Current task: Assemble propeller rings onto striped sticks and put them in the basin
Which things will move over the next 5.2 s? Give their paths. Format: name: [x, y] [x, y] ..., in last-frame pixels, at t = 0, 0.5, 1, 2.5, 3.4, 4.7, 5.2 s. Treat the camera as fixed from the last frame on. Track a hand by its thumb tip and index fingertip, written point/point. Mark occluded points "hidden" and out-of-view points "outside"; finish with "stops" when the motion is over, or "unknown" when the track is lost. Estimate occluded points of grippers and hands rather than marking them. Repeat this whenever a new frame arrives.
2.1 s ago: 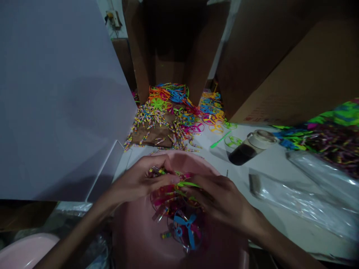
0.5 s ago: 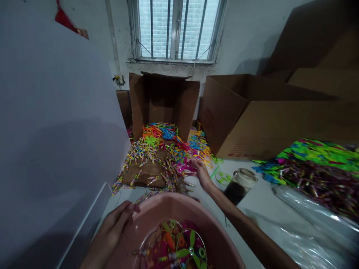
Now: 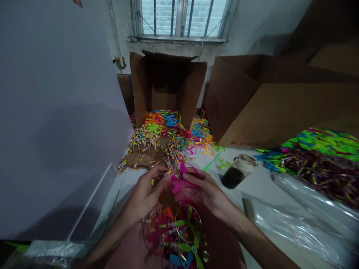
pink propeller ring: [183, 184] [186, 186] [194, 208] [184, 214] [183, 217] [177, 210] [177, 210]
bunch of striped sticks: [159, 179] [166, 201] [162, 190] [157, 186] [154, 201] hidden hidden
left hand: [171, 175]/[170, 177] [178, 195]/[182, 195] [185, 191]/[183, 194] [172, 187]/[164, 193] [168, 206]/[165, 203] unknown
right hand: [184, 176]/[184, 171] [195, 175]/[189, 173] [191, 203]/[194, 204] [181, 206]/[182, 211] [178, 208]/[180, 215] [184, 149]/[184, 145] [187, 144]/[188, 143]

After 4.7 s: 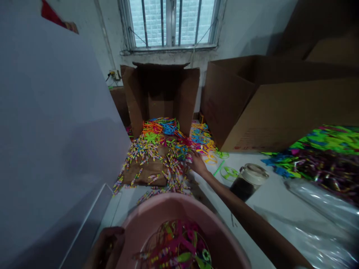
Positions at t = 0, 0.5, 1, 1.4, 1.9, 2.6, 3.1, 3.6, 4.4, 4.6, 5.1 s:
green propeller ring: hidden hidden [176, 169] [165, 213] [180, 218] [193, 226] [193, 227] outside outside stops
blue propeller ring: hidden hidden hidden hidden hidden hidden hidden hidden [185, 155] [186, 163] [179, 215]
bunch of striped sticks: hidden hidden [127, 228] [146, 224] [148, 246] [155, 249] [170, 247] outside hidden hidden hidden
bunch of striped sticks: hidden hidden hidden hidden hidden hidden hidden hidden hidden [146, 179] [149, 196]
right hand: [184, 160]/[183, 155] [187, 154]/[188, 153] [183, 165]/[187, 162] [169, 207]/[169, 204] [178, 205]/[170, 205] [181, 221]/[178, 209] [181, 223]/[180, 225] outside/[171, 209] [183, 156]/[185, 154] [193, 157]/[186, 162] [175, 214]/[176, 195]

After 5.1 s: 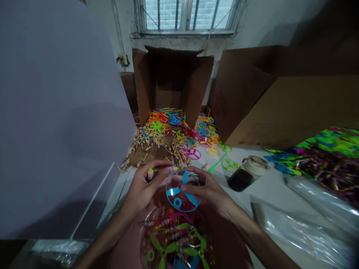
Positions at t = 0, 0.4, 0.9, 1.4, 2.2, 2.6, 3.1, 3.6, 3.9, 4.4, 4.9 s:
blue propeller ring: [183, 191] [184, 208] [196, 216] [192, 215] [179, 245] stops
pink propeller ring: [194, 154] [194, 154] [194, 154] [194, 154] [194, 154] [193, 156] [193, 155] [188, 187] [187, 207] [191, 215] [187, 217]
bunch of striped sticks: [159, 171] [164, 182] [165, 197] [163, 202] [141, 195] [143, 195] [146, 186] [164, 196] [162, 189] [164, 201] [164, 206]
left hand: [170, 168]/[170, 166] [178, 181]/[178, 182] [179, 199]/[177, 200] [175, 209]/[173, 206] [150, 193]/[149, 199] [152, 194]/[155, 194] [152, 186]/[154, 183] [172, 190]/[175, 187] [173, 189]/[173, 190] [175, 205]/[171, 205] [175, 211]/[170, 211]
right hand: [181, 187]/[181, 174] [177, 204]/[183, 205] [183, 208]/[184, 214] [178, 213]/[179, 214] [191, 158]/[193, 155] [192, 163]/[193, 159] [194, 146]/[193, 148] [186, 175]/[185, 172] [180, 195]/[179, 196] [179, 209]/[179, 213] [175, 219]/[175, 223]

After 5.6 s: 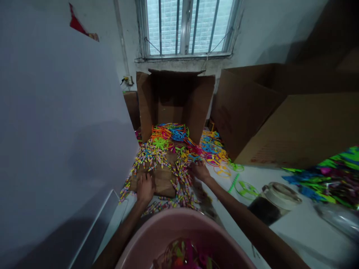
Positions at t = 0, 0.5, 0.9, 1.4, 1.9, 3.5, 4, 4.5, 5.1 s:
pink propeller ring: hidden hidden [203, 170] [185, 206] [192, 241] outside stops
blue propeller ring: hidden [190, 169] [190, 169] [190, 169] [190, 169] [190, 169] [192, 167] [204, 194] [209, 249]
bunch of striped sticks: hidden [151, 182] [147, 181] [164, 192] [170, 205] [145, 242] [129, 239] [160, 214] [172, 239]
left hand: [155, 181]/[152, 176] [155, 180]/[153, 179] [154, 177]/[152, 181] [177, 189]/[174, 191] [183, 204]/[184, 204] [164, 239]/[166, 239] [142, 236]/[145, 236] [175, 213]/[165, 216] [185, 240]/[182, 241]
right hand: [189, 168]/[190, 163] [190, 172]/[190, 169] [198, 162]/[197, 162] [198, 190]/[195, 182] [188, 222]/[186, 219] [209, 192]/[197, 197] [191, 165]/[193, 168] [203, 198]/[205, 190] [196, 237]/[195, 237]

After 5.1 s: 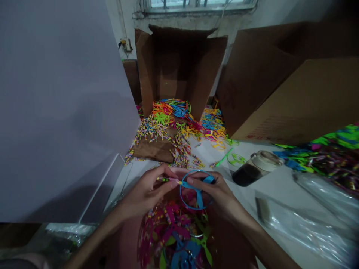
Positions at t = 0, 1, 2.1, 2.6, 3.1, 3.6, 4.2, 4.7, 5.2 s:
blue propeller ring: [197, 190] [196, 199] [171, 196] stops
orange propeller ring: hidden hidden hidden hidden hidden [173, 141] [179, 138] [183, 142] [187, 160]
bunch of striped sticks: [168, 180] [165, 188] [158, 196] hidden hidden hidden hidden hidden hidden
striped stick: hidden hidden hidden hidden hidden hidden hidden [153, 140] [161, 167]
left hand: [178, 180]/[176, 182] [172, 189]/[170, 190] [160, 196]/[164, 180] [141, 174]/[145, 174] [163, 158]/[164, 159] [166, 155]/[165, 153] unknown
right hand: [187, 179]/[186, 180] [185, 193]/[185, 200] [210, 162]/[200, 161] [192, 163]/[195, 153] [182, 142]/[184, 141] [171, 136]/[171, 136] [179, 128]/[175, 132] [183, 141]/[182, 140] [182, 159]/[180, 156]

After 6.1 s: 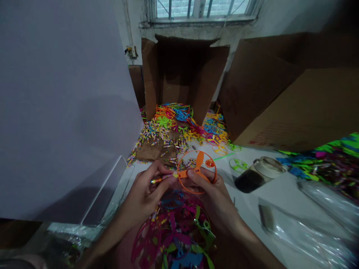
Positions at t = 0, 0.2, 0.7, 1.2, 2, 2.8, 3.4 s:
orange propeller ring: [197, 172] [198, 174] [198, 176] [201, 175] hidden [201, 220] [201, 220]
yellow propeller ring: hidden hidden hidden [192, 132] [192, 134] [190, 161] [206, 157]
striped stick: hidden hidden hidden hidden hidden [164, 161] [179, 175]
left hand: [174, 176]/[169, 178] [174, 178]/[168, 182] [177, 180]/[174, 184] [180, 182]/[177, 186] unknown
right hand: [188, 171]/[185, 175] [188, 173]/[185, 178] [188, 177]/[185, 179] [199, 176]/[190, 174] [190, 135]/[191, 133] [194, 156]/[194, 152] [200, 160]/[193, 160]

